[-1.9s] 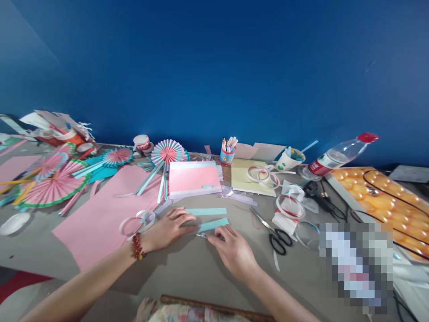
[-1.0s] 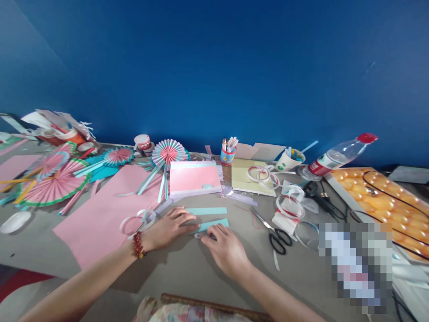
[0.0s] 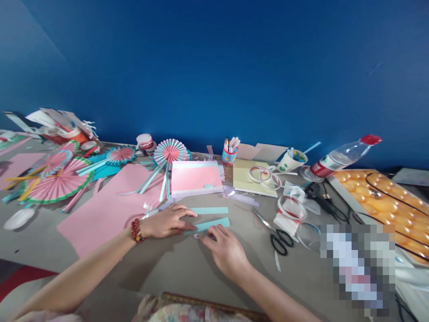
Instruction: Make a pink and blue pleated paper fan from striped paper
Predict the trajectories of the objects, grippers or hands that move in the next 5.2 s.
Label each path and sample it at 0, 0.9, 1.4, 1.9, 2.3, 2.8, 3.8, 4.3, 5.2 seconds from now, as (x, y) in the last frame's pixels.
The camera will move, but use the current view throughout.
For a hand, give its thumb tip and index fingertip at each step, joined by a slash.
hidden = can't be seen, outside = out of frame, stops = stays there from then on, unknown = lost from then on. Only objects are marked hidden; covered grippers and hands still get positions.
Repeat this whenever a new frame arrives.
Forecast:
small craft knife: (200, 236) (199, 238) (199, 237) (198, 239) (198, 239) (196, 240) (234, 232) (246, 226) (239, 221)
left hand: (184, 232)/(197, 230) (183, 230)/(198, 230) (181, 228)/(198, 230) (181, 228)/(198, 231) (181, 229)/(198, 231) (183, 230)/(198, 232) (196, 243)/(201, 222) (198, 217)/(202, 219) (206, 219)/(211, 219)
right hand: (210, 242)/(201, 239) (210, 243)/(200, 241) (211, 243)/(201, 241) (209, 243)/(200, 241) (209, 244)/(199, 242) (208, 243)/(199, 245) (242, 239)/(234, 227) (252, 232)/(247, 224) (253, 230)/(244, 222)

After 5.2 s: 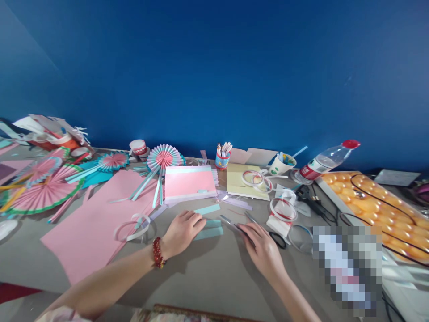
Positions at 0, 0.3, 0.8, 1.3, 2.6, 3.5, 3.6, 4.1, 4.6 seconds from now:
small craft knife: (233, 225) (230, 228) (231, 227) (230, 228) (225, 230) stops
folded light blue paper strip: (206, 224) (206, 224) (200, 223) stops
light blue paper strip: (208, 233) (208, 232) (214, 232) (215, 232) (214, 232) (214, 232) (213, 232) (207, 264) (205, 266)
left hand: (200, 225)/(205, 224) (199, 225)/(205, 224) (209, 244)/(217, 226) (210, 259)/(219, 225) (211, 261)/(218, 223) (207, 263)/(211, 234) (203, 278)/(210, 242) (185, 280)/(201, 265) (187, 252)/(189, 257)
right hand: (246, 234)/(238, 227) (245, 234)/(235, 228) (243, 233)/(232, 227) (241, 233)/(231, 227) (236, 235)/(225, 230) (237, 233)/(225, 228) stops

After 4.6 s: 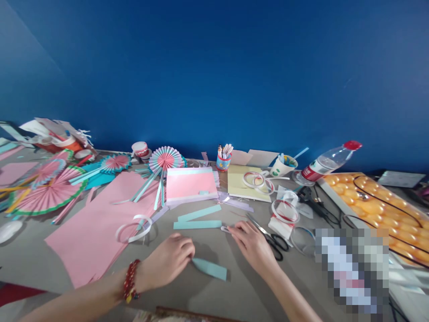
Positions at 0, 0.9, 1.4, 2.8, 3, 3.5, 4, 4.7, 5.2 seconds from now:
small craft knife: (226, 229) (225, 231) (225, 232) (218, 232) (216, 231) (216, 231) (213, 231) (209, 231) (206, 233)
folded light blue paper strip: (198, 224) hidden hidden (213, 223) (212, 224) (210, 224) stops
light blue paper strip: (206, 267) (190, 199) stops
right hand: (237, 233)/(227, 230) (236, 236)/(226, 232) (235, 237)/(226, 232) (230, 237)/(220, 232) (228, 237)/(218, 233) (228, 236)/(217, 232) (225, 238)/(215, 234) (221, 238)/(212, 233) (216, 239)/(208, 234)

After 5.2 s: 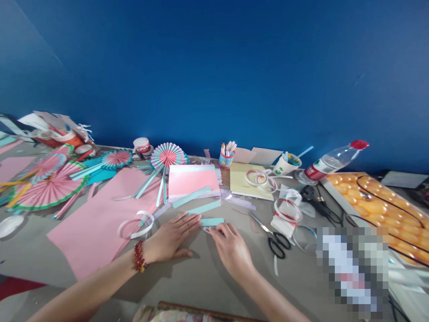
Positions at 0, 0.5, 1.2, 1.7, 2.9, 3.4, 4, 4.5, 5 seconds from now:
small craft knife: (208, 230) (205, 230) (198, 230) (199, 230) (191, 231) (214, 241) (235, 222) (237, 219) (238, 219)
light blue paper strip: (202, 208) (202, 208) (202, 208) (202, 208) (202, 208) (202, 208) (206, 208) (210, 213) (210, 213)
left hand: (193, 256)/(203, 223) (186, 251)/(196, 221) (186, 253)/(196, 221) (171, 237)/(187, 217) (168, 229)/(185, 209) (188, 233)/(196, 220) (190, 212)/(196, 212) (192, 213)/(195, 216) (192, 215)/(200, 218)
right hand: (218, 236)/(209, 231) (218, 236)/(209, 231) (208, 237)/(202, 233) (210, 237)/(201, 233) (198, 238)/(191, 234) (229, 246)/(218, 243) (245, 230)/(238, 222) stops

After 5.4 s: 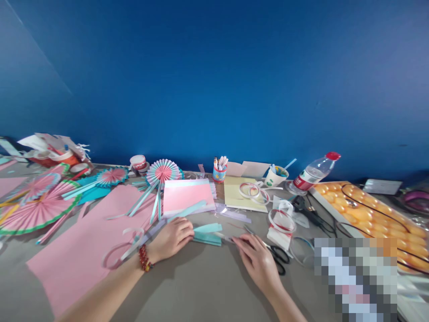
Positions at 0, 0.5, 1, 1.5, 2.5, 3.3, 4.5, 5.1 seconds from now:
small craft knife: (233, 241) (231, 241) (228, 245) (226, 245) (225, 247) (227, 252) (218, 252) (215, 249)
light blue paper strip: (206, 228) (205, 230) (202, 228) (197, 230) stops
left hand: (193, 238)/(193, 239) (191, 235)/(191, 240) (189, 230)/(192, 229) (205, 286)/(216, 243) (205, 290)/(215, 244) (205, 286)/(215, 244) unknown
right hand: (244, 246)/(232, 239) (243, 248)/(232, 241) (242, 250)/(230, 247) (238, 251)/(228, 245) (239, 254)/(228, 249) (239, 260)/(229, 253) (231, 260)/(220, 254) (228, 257)/(216, 251)

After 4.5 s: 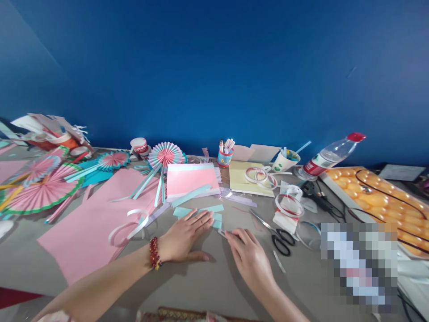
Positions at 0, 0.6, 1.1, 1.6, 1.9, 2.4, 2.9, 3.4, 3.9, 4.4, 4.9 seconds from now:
small craft knife: (223, 233) (220, 231) (220, 233) (217, 234) (213, 233) (211, 233) (207, 232) (201, 231) (200, 230) (199, 231) (202, 231)
folded light blue paper strip: hidden (210, 222) (211, 224) (212, 224) (211, 224) (207, 224) (206, 223) (205, 222) (201, 222) stops
right hand: (235, 241)/(225, 235) (233, 239)/(221, 233) (233, 240)/(222, 235) (229, 241)/(219, 235) (224, 240)/(215, 234) (224, 240)/(213, 235) (220, 240)/(211, 233) (211, 238)/(203, 233) (212, 238)/(204, 234) (210, 238)/(202, 235) (217, 235)/(206, 233)

